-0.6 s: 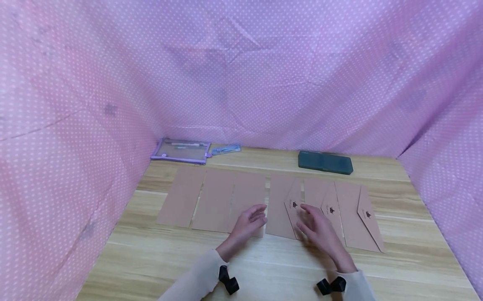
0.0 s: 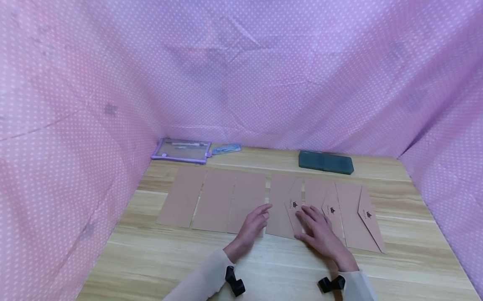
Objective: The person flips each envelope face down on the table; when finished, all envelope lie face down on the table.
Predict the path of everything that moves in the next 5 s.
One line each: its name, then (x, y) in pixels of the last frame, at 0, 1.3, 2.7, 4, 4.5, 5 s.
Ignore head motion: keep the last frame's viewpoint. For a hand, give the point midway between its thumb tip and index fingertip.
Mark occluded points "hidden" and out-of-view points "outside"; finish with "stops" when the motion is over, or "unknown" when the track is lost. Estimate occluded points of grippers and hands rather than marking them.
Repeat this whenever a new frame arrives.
left hand: (269, 212) (267, 212) (276, 212) (275, 231) (279, 240) (278, 237)
right hand: (296, 226) (287, 224) (295, 209) (309, 227) (308, 229) (305, 230)

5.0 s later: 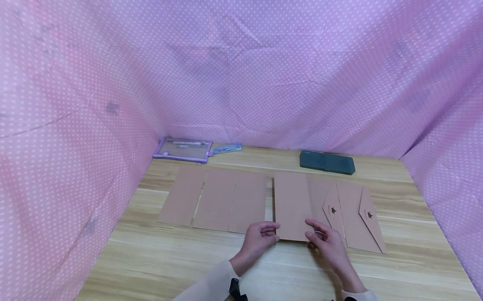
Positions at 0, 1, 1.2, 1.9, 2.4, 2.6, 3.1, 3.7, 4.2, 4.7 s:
brown paper envelope: (293, 205) (285, 206) stops
left hand: (279, 236) (269, 234) (267, 232) (263, 229) (269, 223) (276, 220) (293, 218) (302, 211) (303, 211) (298, 208)
right hand: (306, 229) (300, 234) (299, 234) (299, 233) (310, 228) (325, 223) (341, 225) (338, 228) stops

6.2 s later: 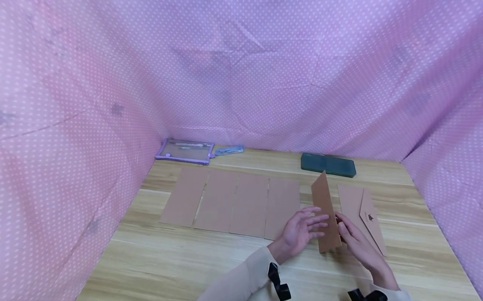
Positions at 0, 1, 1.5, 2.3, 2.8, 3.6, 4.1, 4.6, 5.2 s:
left hand: (317, 213) (314, 225) (316, 235) (321, 244) (315, 243) (311, 237) (309, 234) (305, 232) (307, 229)
right hand: (338, 220) (349, 225) (349, 238) (348, 241) (343, 242) (339, 239) (338, 238) (338, 239) (357, 235)

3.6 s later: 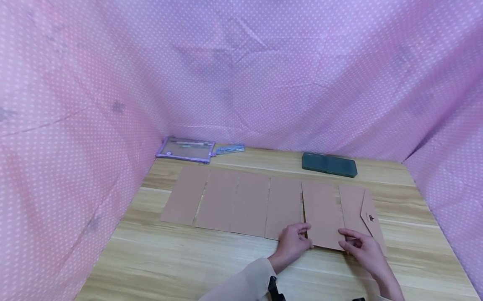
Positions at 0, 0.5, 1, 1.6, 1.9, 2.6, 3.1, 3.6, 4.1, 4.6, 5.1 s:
left hand: (312, 237) (309, 234) (306, 232) (308, 229) (323, 228) (353, 234) (353, 229) (360, 227) (351, 218) (345, 215) (349, 215)
right hand: (340, 239) (339, 238) (339, 239) (357, 236) (376, 233) (378, 228) (375, 226) stops

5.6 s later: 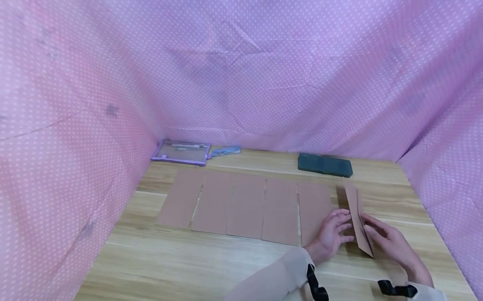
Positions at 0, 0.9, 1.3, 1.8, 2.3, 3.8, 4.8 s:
brown paper envelope: (358, 220) (367, 220) (369, 220) (373, 221) (372, 223) (364, 214) (361, 221)
left hand: (350, 216) (366, 224) (367, 229) (363, 233) (361, 236) (355, 240) (359, 244)
right hand: (366, 223) (382, 220) (390, 222) (399, 225) (395, 233) (381, 238) (381, 245)

